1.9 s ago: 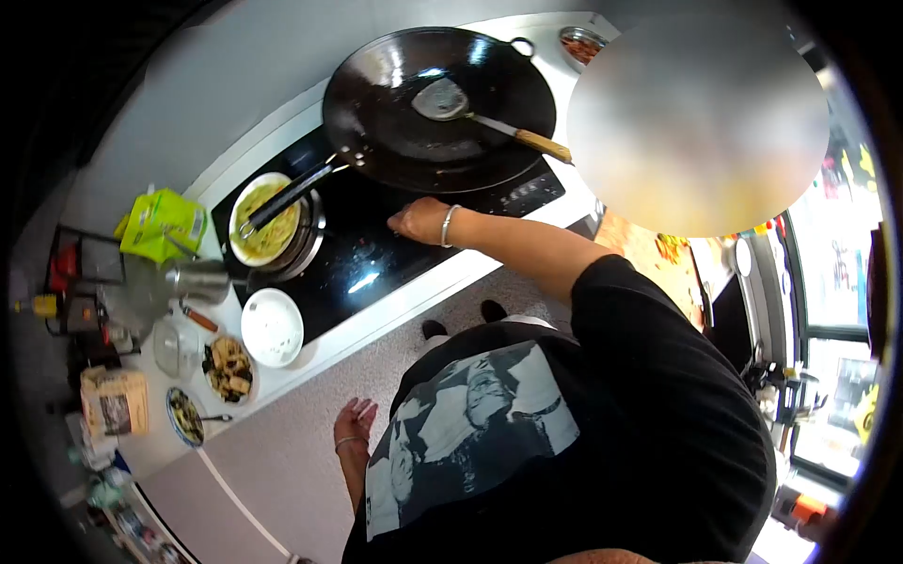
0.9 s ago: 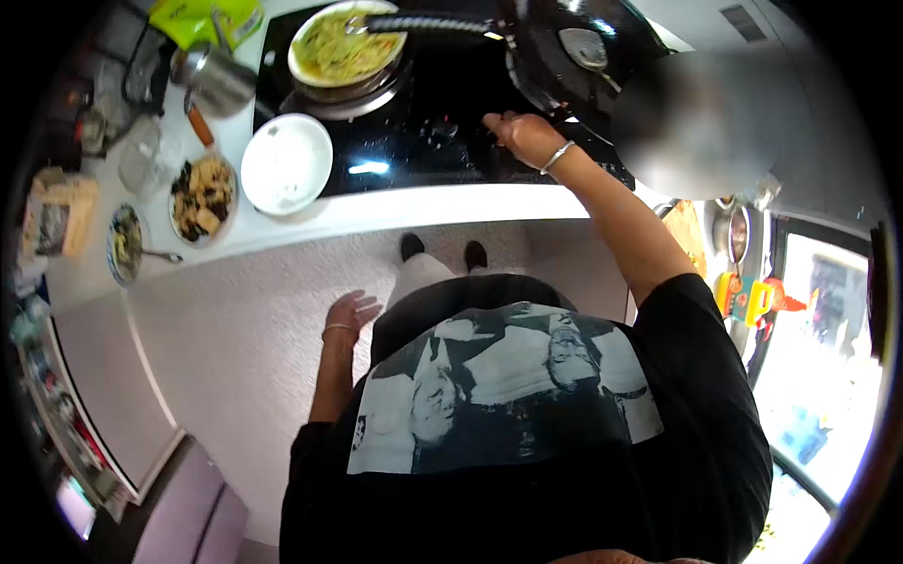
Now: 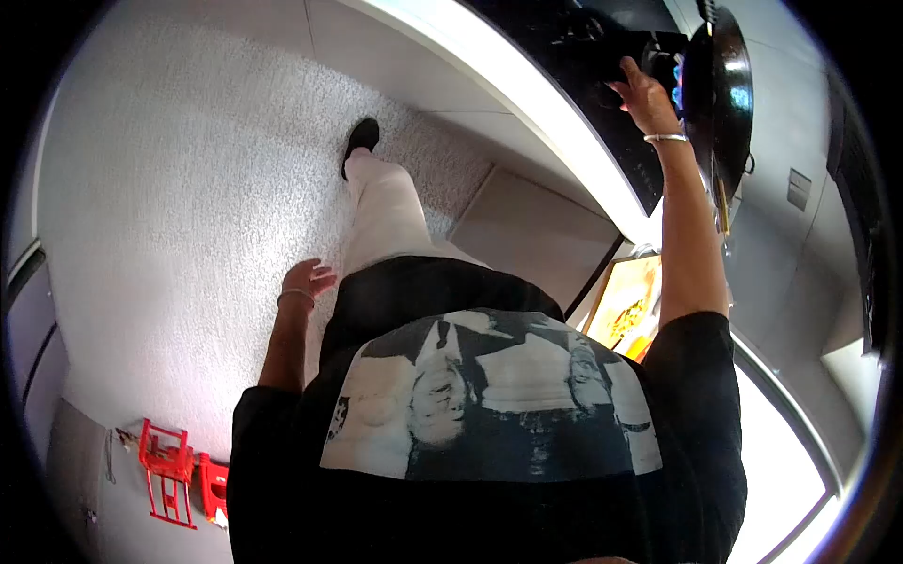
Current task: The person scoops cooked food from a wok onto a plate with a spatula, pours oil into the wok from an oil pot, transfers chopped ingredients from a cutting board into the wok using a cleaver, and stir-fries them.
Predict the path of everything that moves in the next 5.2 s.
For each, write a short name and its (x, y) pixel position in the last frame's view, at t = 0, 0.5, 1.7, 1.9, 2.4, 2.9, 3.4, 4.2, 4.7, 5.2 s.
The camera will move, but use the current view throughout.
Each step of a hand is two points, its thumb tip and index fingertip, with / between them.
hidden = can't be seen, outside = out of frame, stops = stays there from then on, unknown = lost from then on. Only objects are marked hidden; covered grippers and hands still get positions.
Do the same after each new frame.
steel cleaver with black handle: (616, 373) (616, 373) (616, 373) (616, 373) (617, 384) (586, 419) (597, 396) (690, 370) (781, 186) (786, 192)
chopped garlic: hidden hidden (585, 366) (585, 366) (585, 366) (585, 366) (587, 359) (678, 336) (726, 132) (712, 116)
left hand: (310, 259)/(317, 258) (272, 242)/(280, 239) (237, 147)/(239, 147) (276, 162)/(276, 161) (545, 367)/(562, 356) (575, 380)/(605, 369) (590, 366)/(599, 367) (492, 274)/(492, 272) (406, 184)/(405, 180) (574, 157)/(570, 150)
right hand: (615, 82)/(621, 67) (615, 127)/(638, 97) (547, 393)/(556, 392) (565, 398)/(583, 398) (588, 398)/(590, 402) (552, 423)/(543, 423) (568, 399)/(560, 397) (650, 393)/(642, 388) (762, 237)/(752, 243) (773, 242)/(766, 245)

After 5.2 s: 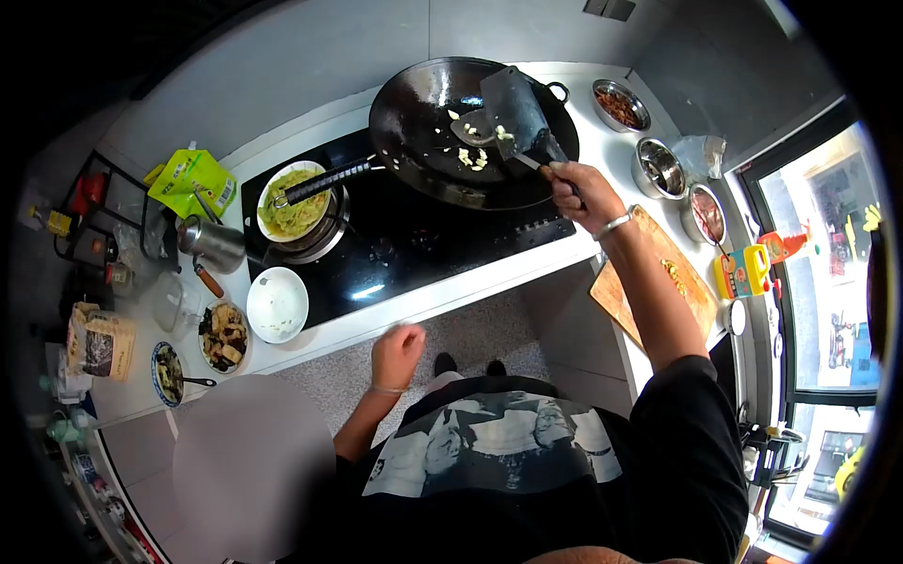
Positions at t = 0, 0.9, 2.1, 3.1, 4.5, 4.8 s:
steel cleaver with black handle: (519, 117) (647, 182) (652, 228) (695, 316) stops
stainless steel oil pot: (213, 244) (213, 244) (213, 244) (213, 244) (190, 249) (186, 248)
left hand: (421, 338)/(416, 338) (472, 151)/(474, 133) (534, 132)/(538, 104) (507, 197)/(509, 181) (182, 267)/(185, 271) (175, 270)/(178, 277)
right hand: (555, 167)/(556, 176) (659, 267)/(670, 255) (665, 301)/(675, 290) (672, 356)/(687, 348) (590, 229)/(594, 210) (596, 242)/(597, 224)

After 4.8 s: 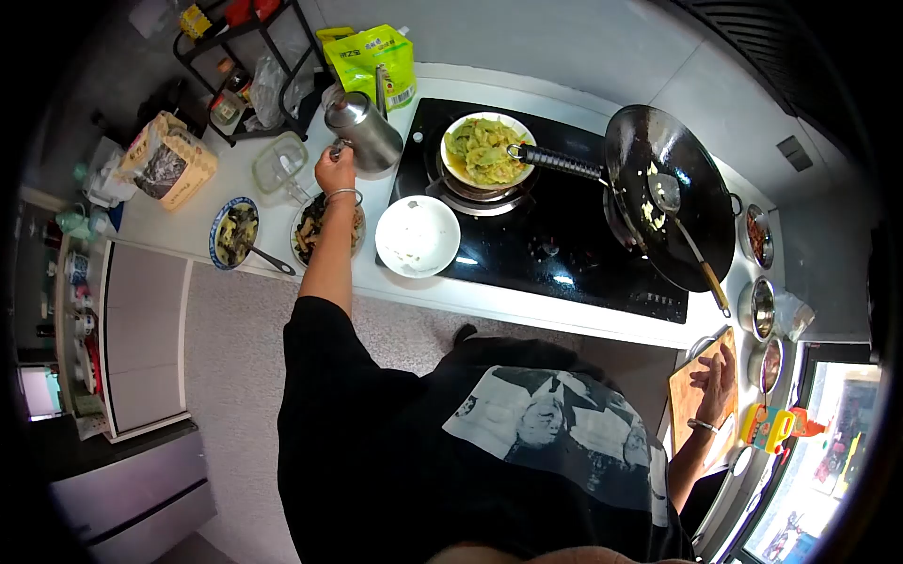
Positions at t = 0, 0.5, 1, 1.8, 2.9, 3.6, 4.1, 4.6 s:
stainless steel oil pot: (364, 133) (372, 130) (571, 217) (624, 213) (629, 206) (646, 211) (646, 222) (424, 96)
left hand: (345, 147)/(344, 155) (329, 144)/(325, 149) (568, 197)/(560, 202) (656, 194)/(646, 189) (664, 188)/(653, 184) (655, 199)/(644, 201) (611, 231)/(608, 226) (387, 123)/(382, 135)
right hand: (720, 357)/(723, 343) (718, 361)/(721, 348) (716, 368)/(717, 356) (707, 390)/(706, 380) (708, 385)/(709, 375) (704, 386)/(704, 377) (695, 379)/(693, 370) (695, 385)/(692, 375)

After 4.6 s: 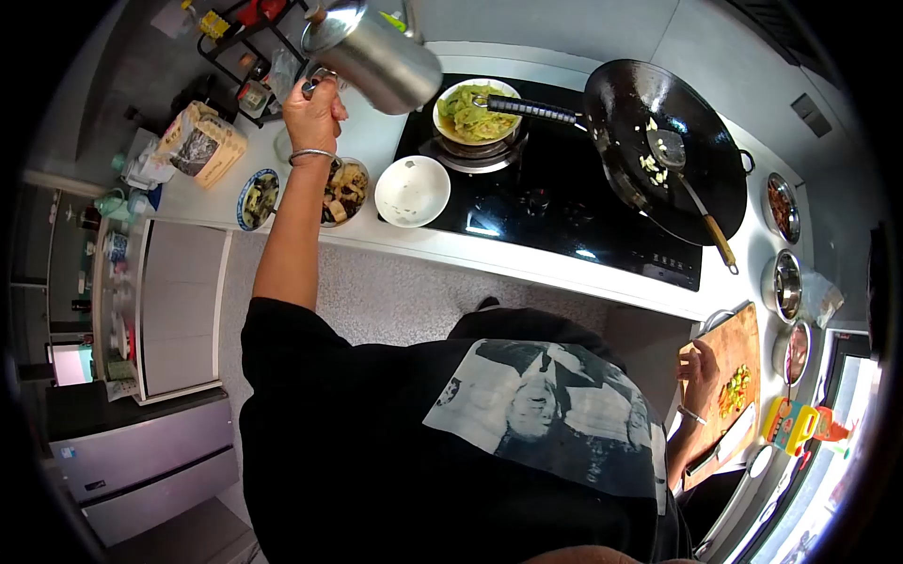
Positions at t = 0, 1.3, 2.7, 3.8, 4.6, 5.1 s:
steel cleaver with black handle: (732, 437) (737, 424) (761, 416) (778, 373) (794, 311) (731, 471)
stainless steel oil pot: (374, 56) (353, 117) (361, 126) stops
chopped green and red peppers: (734, 391) (734, 391) (735, 383) (758, 357) (663, 166) (663, 166)
left hand: (336, 77)/(334, 86) (343, 128)/(335, 135) (726, 377)/(757, 345) (760, 355)/(775, 347) (764, 236)/(767, 230) (736, 379)/(747, 360)
right hand: (696, 350)/(695, 341) (700, 454)/(714, 455) (730, 450)/(729, 449) (747, 406)/(744, 396) (757, 361)/(755, 353) (693, 486)/(692, 479)

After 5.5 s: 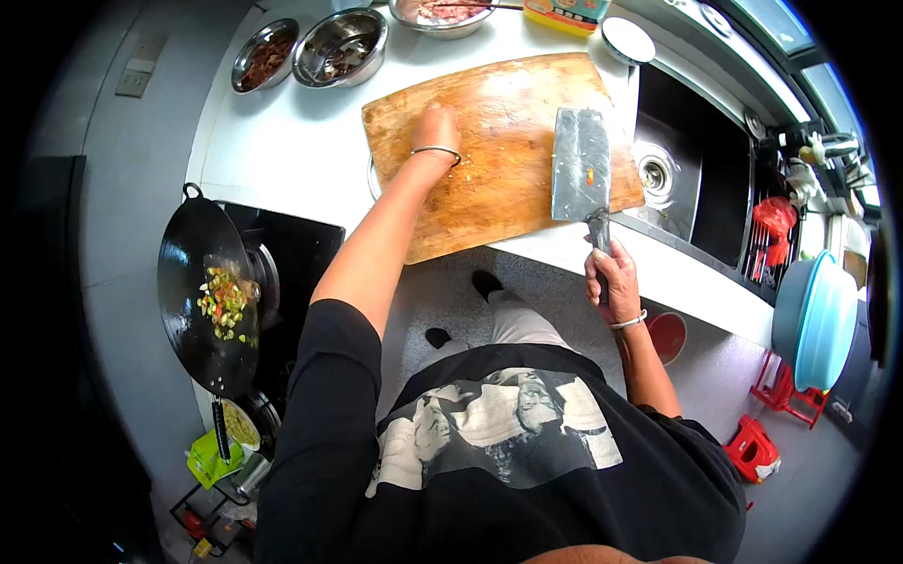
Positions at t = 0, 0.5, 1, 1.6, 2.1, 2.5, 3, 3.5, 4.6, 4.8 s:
steel cleaver with black handle: (583, 172) (523, 140) (235, 217) (260, 184) (239, 185) (175, 290) (162, 318) (447, 146) (459, 168) (461, 172)
metal spatula with wooden handle: (240, 288) (240, 288) (240, 288) (240, 288) (240, 288) (240, 288) (240, 288) (240, 288) (186, 302) (185, 317)
left hand: (451, 128)/(450, 124) (423, 162)/(422, 157) (176, 320)/(165, 312) (430, 177)/(416, 168) (402, 242)/(399, 238) (190, 355)/(183, 355) (195, 337)/(183, 334) (217, 409)/(209, 397) (450, 455)/(452, 454) (457, 452)/(459, 452)
right hand: (597, 252)/(589, 241) (551, 222)/(542, 210) (308, 280)/(301, 266) (331, 309)/(325, 287) (305, 295)/(295, 274) (232, 357)/(233, 346) (243, 370)/(211, 349) (486, 211)/(483, 185) (143, 334)/(146, 318) (131, 349)/(141, 338)

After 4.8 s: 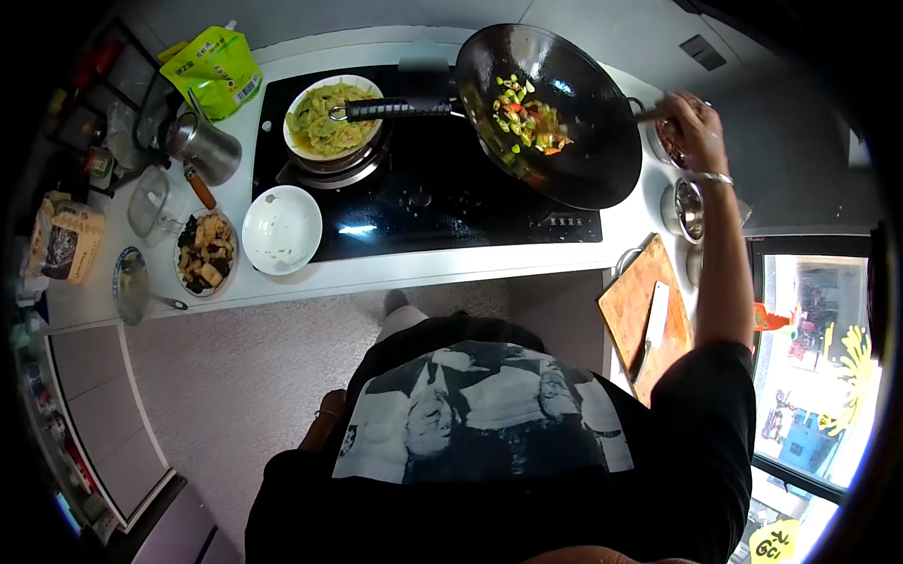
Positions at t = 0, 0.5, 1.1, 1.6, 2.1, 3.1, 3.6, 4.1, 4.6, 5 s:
metal spatula with wooden handle: (610, 124) (594, 87) (634, 160) (598, 102) (609, 121) (608, 100) (619, 118) (608, 95) (582, 109) (609, 173)
left hand: (347, 400)/(347, 401) (334, 390)/(334, 390) (368, 402)/(364, 406) (368, 404)/(366, 412) (370, 409)/(368, 417) (372, 420)/(371, 427) (371, 416)/(370, 424) (373, 416)/(372, 423) stops
right hand: (668, 95)/(662, 107) (652, 73)/(639, 82) (689, 125)/(683, 144) (648, 88)/(642, 103) (671, 106)/(662, 128) (652, 86)/(647, 100) (664, 113)/(660, 128) (654, 95)/(648, 99) (613, 143)/(606, 126) (675, 232)/(663, 216)

